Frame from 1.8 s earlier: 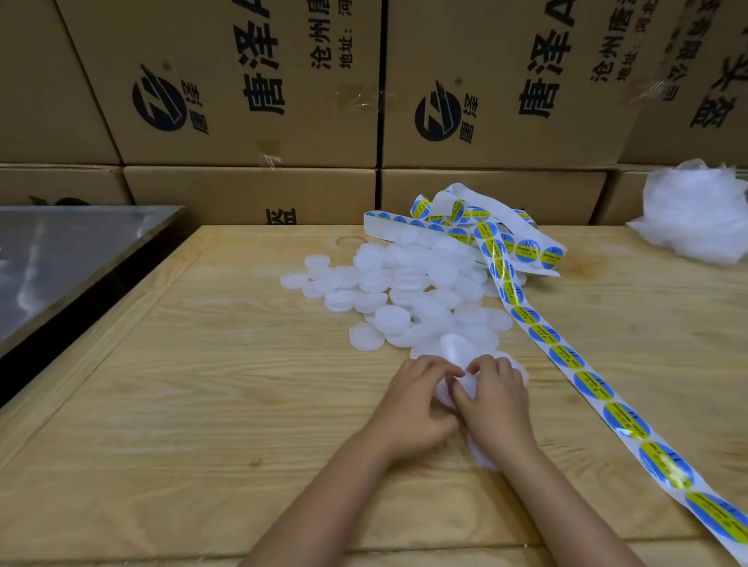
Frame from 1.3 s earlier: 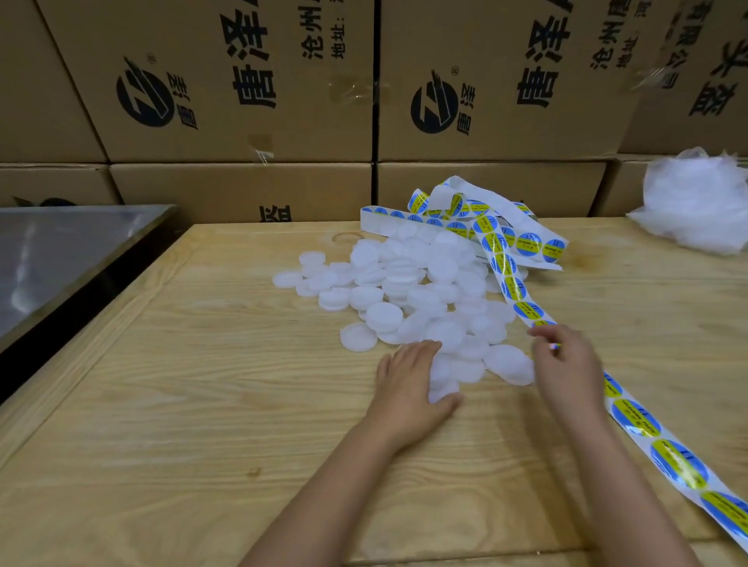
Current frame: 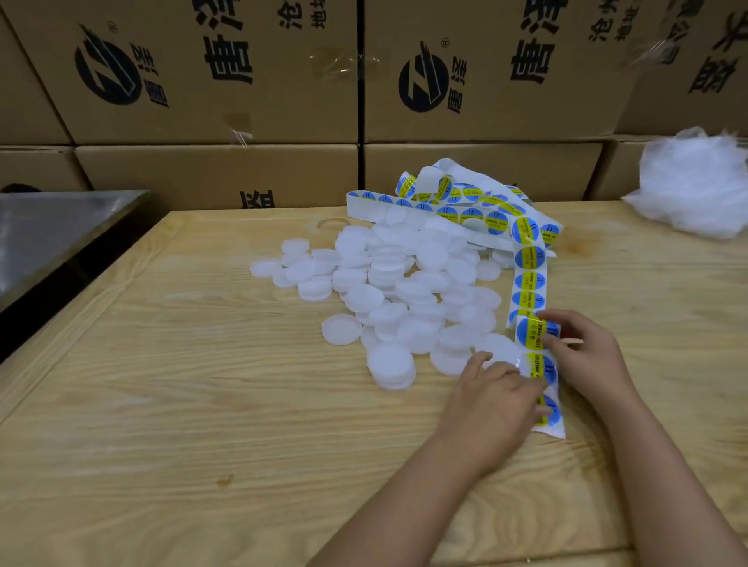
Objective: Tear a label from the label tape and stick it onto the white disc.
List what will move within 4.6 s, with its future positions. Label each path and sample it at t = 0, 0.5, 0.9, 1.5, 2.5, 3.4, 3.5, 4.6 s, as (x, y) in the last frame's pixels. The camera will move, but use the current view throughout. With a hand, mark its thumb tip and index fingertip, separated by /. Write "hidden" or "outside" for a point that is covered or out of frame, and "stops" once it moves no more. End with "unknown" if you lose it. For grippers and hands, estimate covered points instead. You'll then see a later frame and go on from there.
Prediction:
label tape strip: (529, 257) (520, 256) (529, 250) (546, 264) (524, 263) stops
round blue and yellow label: (547, 410) (528, 394) (521, 391) (477, 342) (421, 304) (420, 292) (425, 291) (387, 338)
white plastic disc: (389, 361) (389, 361) (389, 361) (389, 361) (387, 362) (388, 333) stops
round blue and yellow label: (539, 368) (516, 342) (523, 351) (533, 389) (597, 432) stops
round blue and yellow label: (533, 333) (516, 314) (525, 324) (532, 356) (579, 388) stops
round blue and yellow label: (528, 302) (518, 296) (527, 307) (538, 324) (566, 352) stops
left hand: (544, 415)/(540, 392) (527, 394)/(524, 369) (523, 380)/(516, 365) (462, 346)/(464, 341) (385, 365)/(388, 360) (364, 336)/(376, 333) (368, 341)/(379, 332) (368, 339)/(384, 338)
right hand: (546, 339)/(537, 314) (524, 351)/(533, 339) (529, 344)/(530, 345) (540, 355)/(562, 317) (435, 314)/(435, 321) (399, 339)/(420, 308) (405, 337)/(425, 305) (404, 330)/(403, 346)

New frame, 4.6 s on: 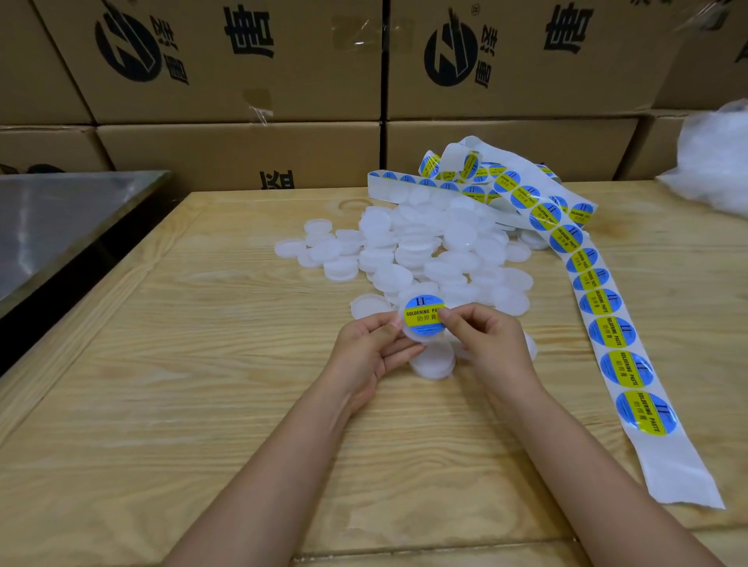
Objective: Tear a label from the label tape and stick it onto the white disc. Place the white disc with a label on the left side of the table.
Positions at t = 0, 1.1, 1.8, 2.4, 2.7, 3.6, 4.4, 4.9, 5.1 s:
label tape strip: (567, 240) (567, 240) (567, 240) (567, 240) (567, 240) (547, 240) (548, 243) stops
white plastic disc: (423, 317) (422, 321) (431, 317) (427, 315) (429, 324) (229, 305) stops
round blue and yellow label: (646, 413) (646, 413) (646, 413) (646, 413) (646, 413) (596, 405) (566, 402) (566, 393) (576, 400)
round blue and yellow label: (626, 368) (626, 368) (626, 368) (626, 368) (626, 368) (580, 365) (558, 361) stops
round blue and yellow label: (611, 332) (611, 332) (611, 332) (611, 332) (611, 332) (571, 332) (553, 331) (547, 334) (548, 334)
left hand: (402, 317)/(418, 317) (405, 319)/(411, 320) (411, 318)/(417, 317) (402, 316)/(415, 315) (404, 315)/(418, 318) (237, 308)/(231, 313) (556, 396)/(556, 363) (551, 380)/(556, 364) (558, 389)/(556, 383)
right hand: (439, 308)/(438, 325) (435, 319)/(441, 327) (443, 303)/(449, 305) (418, 314)/(443, 305) (450, 310)/(454, 321) (574, 341)/(571, 312) (542, 336)/(544, 314) (534, 343)/(538, 313) (537, 342)/(536, 315)

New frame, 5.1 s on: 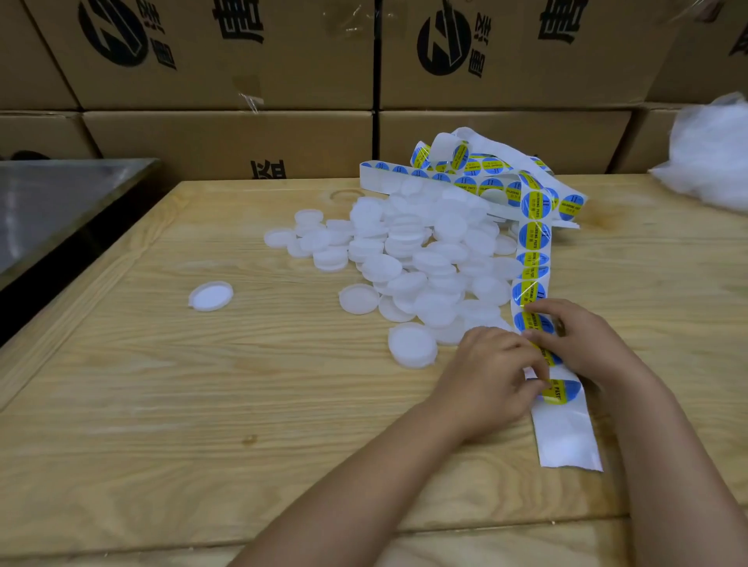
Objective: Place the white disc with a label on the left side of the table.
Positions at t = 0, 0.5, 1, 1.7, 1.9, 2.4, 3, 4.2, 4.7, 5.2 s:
round blue and yellow label: (557, 387) (429, 293) (442, 292) (430, 296) (416, 310) (416, 312) (419, 314) (428, 312) (421, 316) (357, 286)
white plastic disc: (413, 344) (413, 344) (413, 344) (405, 304) (408, 313) (414, 314) (419, 315) (428, 313) (422, 316) (358, 287)
round blue and yellow label: (546, 353) (546, 349) (567, 379) stops
round blue and yellow label: (534, 324) (540, 317) (556, 342) (556, 342) (556, 342) (556, 342) (556, 342) (556, 342) (556, 342) (551, 337)
left hand: (541, 377)/(539, 371) (423, 304)/(418, 299) (416, 316)/(407, 284) (383, 296)/(393, 304) (389, 298)/(397, 310) (392, 300)/(399, 312) (398, 298)/(402, 307) (405, 300)/(407, 310) (398, 298)/(408, 307) (344, 276)/(346, 269)
right hand: (524, 332)/(523, 305) (529, 285)/(527, 269) (459, 294)/(460, 301) (448, 297)/(443, 305) (435, 306)/(431, 318) (433, 307)/(431, 316) (434, 308)/(436, 320) (409, 304)/(446, 304) (441, 298)/(450, 314) (493, 277)/(489, 269)

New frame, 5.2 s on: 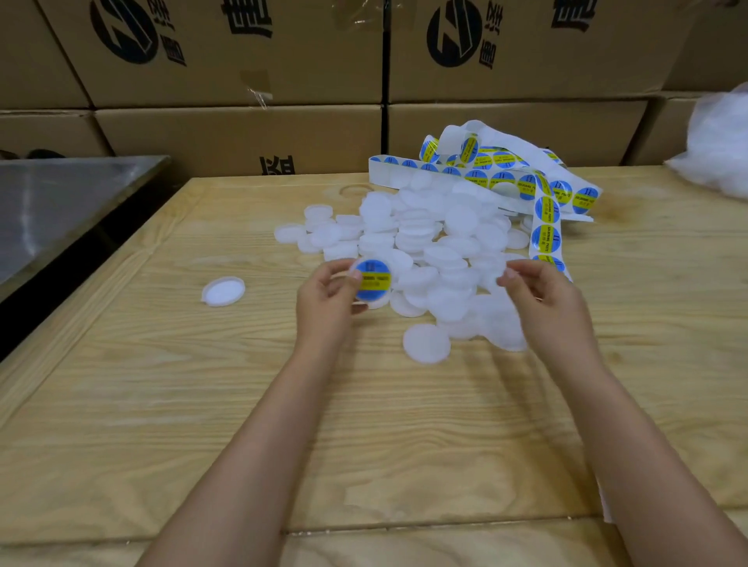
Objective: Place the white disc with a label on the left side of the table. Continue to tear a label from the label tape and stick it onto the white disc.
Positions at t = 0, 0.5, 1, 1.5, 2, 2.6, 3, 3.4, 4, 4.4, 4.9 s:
white plastic disc: (370, 282) (207, 293) stops
round blue and yellow label: (579, 369) (577, 365) (543, 355) (551, 368) (553, 355) (537, 342) (458, 285) (472, 288) (454, 267) (466, 256) (433, 309)
white plastic disc: (427, 344) (427, 344) (427, 344) (427, 344) (427, 344) (427, 344) (427, 344) (427, 344) (433, 323) (432, 310) (433, 311)
round blue and yellow label: (565, 332) (561, 328) (541, 324) (546, 334) (541, 321) (534, 305) (537, 312) (541, 320) (547, 335) stops
left hand: (356, 271)/(357, 263) (215, 303)/(218, 303) (440, 310)/(453, 301) (539, 353)/(543, 336) (543, 354)/(540, 333) (521, 335)/(521, 334) (443, 287)/(442, 281) (432, 301)/(415, 285) (447, 355)/(433, 286) (408, 308)/(428, 305) (411, 301)/(432, 303)
right hand: (506, 271)/(503, 263) (580, 339)/(565, 332) (560, 327)/(542, 305) (566, 310)/(544, 299) (564, 310)/(539, 299) (547, 282)/(543, 321) (481, 281)/(479, 283) (484, 284)/(487, 294) (449, 315)/(457, 273) (455, 294)/(471, 265) (451, 295)/(452, 316)

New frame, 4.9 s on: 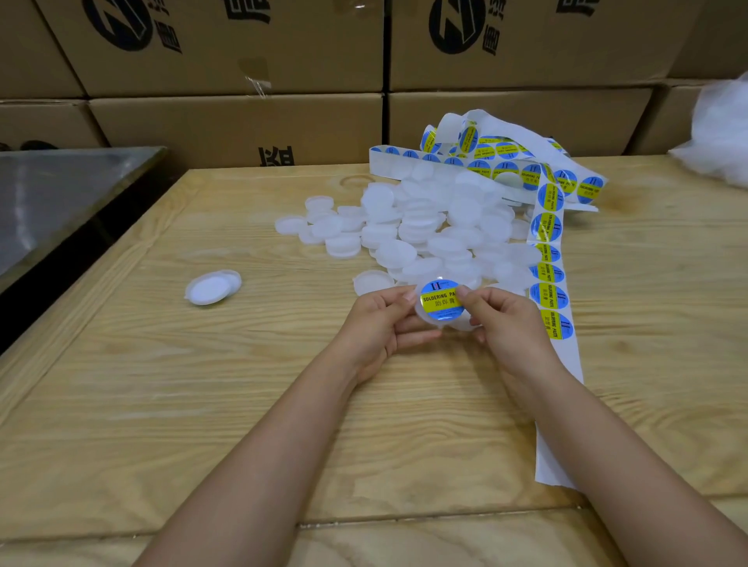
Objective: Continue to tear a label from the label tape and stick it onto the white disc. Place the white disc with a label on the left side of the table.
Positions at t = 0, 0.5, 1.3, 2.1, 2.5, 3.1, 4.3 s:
white plastic disc: (439, 302) (441, 304) (441, 304) (439, 301) (455, 301) (446, 302) hidden
left hand: (416, 292)/(438, 294) (418, 296)/(440, 297) (425, 298)/(437, 301) (422, 294)/(434, 299) (436, 296)/(450, 293) (421, 290)/(439, 295) (279, 273)/(282, 267)
right hand: (457, 286)/(458, 307) (455, 288)/(455, 311) (453, 289)/(457, 309) (449, 289)/(458, 279) (434, 281)/(467, 294) (468, 272)/(474, 299) (538, 316)/(531, 292)

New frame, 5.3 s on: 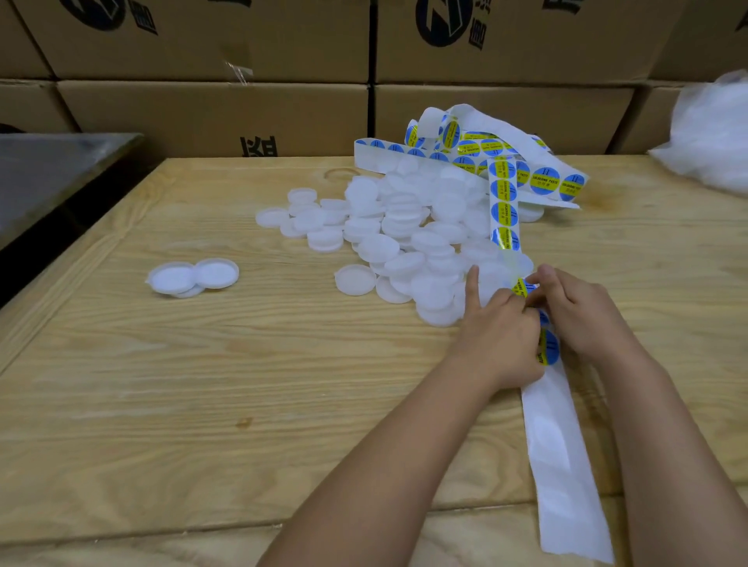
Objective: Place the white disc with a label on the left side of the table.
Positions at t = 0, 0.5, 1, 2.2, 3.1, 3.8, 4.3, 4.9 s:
round blue and yellow label: (546, 347) (542, 343) (447, 279) (503, 236) (466, 240) (435, 290) stops
white plastic disc: (479, 303) (479, 303) (479, 303) (477, 288) (431, 291) stops
left hand: (530, 343)/(525, 322) (526, 327)/(527, 321) (434, 284)/(427, 282) (452, 310)/(462, 293) (406, 283)/(421, 289) (410, 281)/(426, 285) (419, 284)/(426, 285) (416, 280)/(419, 284)
right hand: (541, 267)/(523, 290) (541, 264)/(519, 286) (526, 264)/(515, 274) (485, 290)/(505, 247) (468, 258)/(473, 252) (448, 274)/(455, 303) (446, 276)/(454, 306) (442, 274)/(449, 287)

